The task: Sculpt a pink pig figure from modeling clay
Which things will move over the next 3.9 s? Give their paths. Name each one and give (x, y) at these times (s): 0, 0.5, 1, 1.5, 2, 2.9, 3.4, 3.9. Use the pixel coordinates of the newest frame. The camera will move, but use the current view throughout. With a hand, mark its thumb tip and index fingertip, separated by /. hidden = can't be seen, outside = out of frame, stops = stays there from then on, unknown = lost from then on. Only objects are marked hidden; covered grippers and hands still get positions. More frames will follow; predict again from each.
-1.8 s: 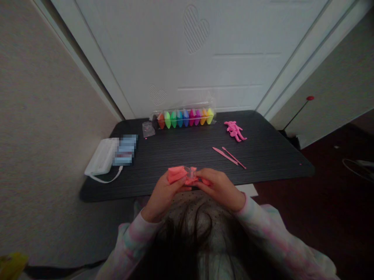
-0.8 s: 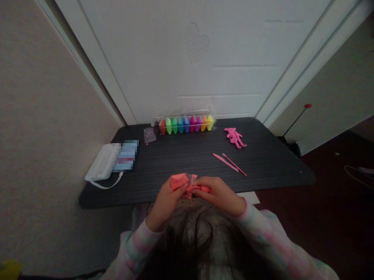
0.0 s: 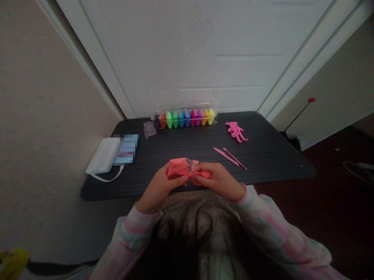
plastic packet of coral pink clay: (180, 167) (180, 169) (180, 171) (170, 166) (168, 165) stops
lump of coral pink clay: (202, 174) (201, 177) (205, 178) (224, 162) (208, 168) (203, 161) (210, 162) (207, 161)
left hand: (189, 177)/(189, 164) (190, 179)/(187, 166) (192, 182)/(191, 169) (177, 172)/(176, 163) (176, 172)/(175, 165) (172, 172)/(171, 166) stops
right hand: (193, 178)/(189, 177) (192, 182)/(189, 183) (197, 184)/(195, 183) (228, 144)/(222, 151) (209, 143)/(206, 154) (202, 155)/(200, 152) (208, 151)/(208, 153) (210, 147)/(209, 164)

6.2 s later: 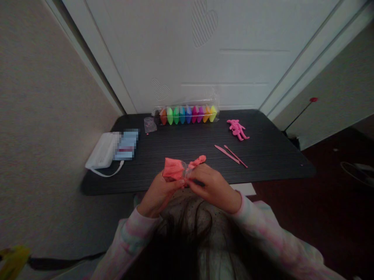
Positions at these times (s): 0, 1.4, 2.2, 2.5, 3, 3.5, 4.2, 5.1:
plastic packet of coral pink clay: (176, 170) (175, 166) (175, 157) stops
left hand: (187, 182)/(186, 170) (186, 176)/(186, 165) (182, 166)/(181, 157) (178, 163)/(175, 157) (180, 164)/(177, 158) (179, 165)/(176, 159) (180, 164)/(177, 159) (180, 165)/(179, 156)
right hand: (188, 183)/(185, 183) (189, 177)/(183, 171) (190, 166)/(187, 169) (210, 153)/(205, 152) (197, 160)/(192, 160) (199, 161)/(198, 162) (199, 162)/(197, 164) (188, 169)/(187, 164)

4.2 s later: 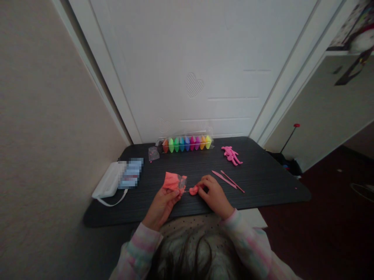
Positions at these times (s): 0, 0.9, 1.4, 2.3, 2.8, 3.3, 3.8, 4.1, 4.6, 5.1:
right hand: (198, 188)/(197, 190) (189, 195)/(187, 190) (187, 193)/(186, 188) (184, 194)/(183, 190) (185, 192)/(183, 193) (203, 183)/(201, 183) (188, 191)/(187, 192) (202, 185)/(199, 184) (189, 194)/(192, 188) (191, 190)/(194, 192)

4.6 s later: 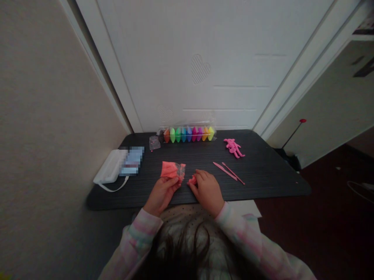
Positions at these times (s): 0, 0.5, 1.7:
lump of coral pink clay: (192, 180) (194, 179) (208, 168)
right hand: (189, 183)/(192, 178) (191, 180)/(194, 182) (206, 163)/(208, 164)

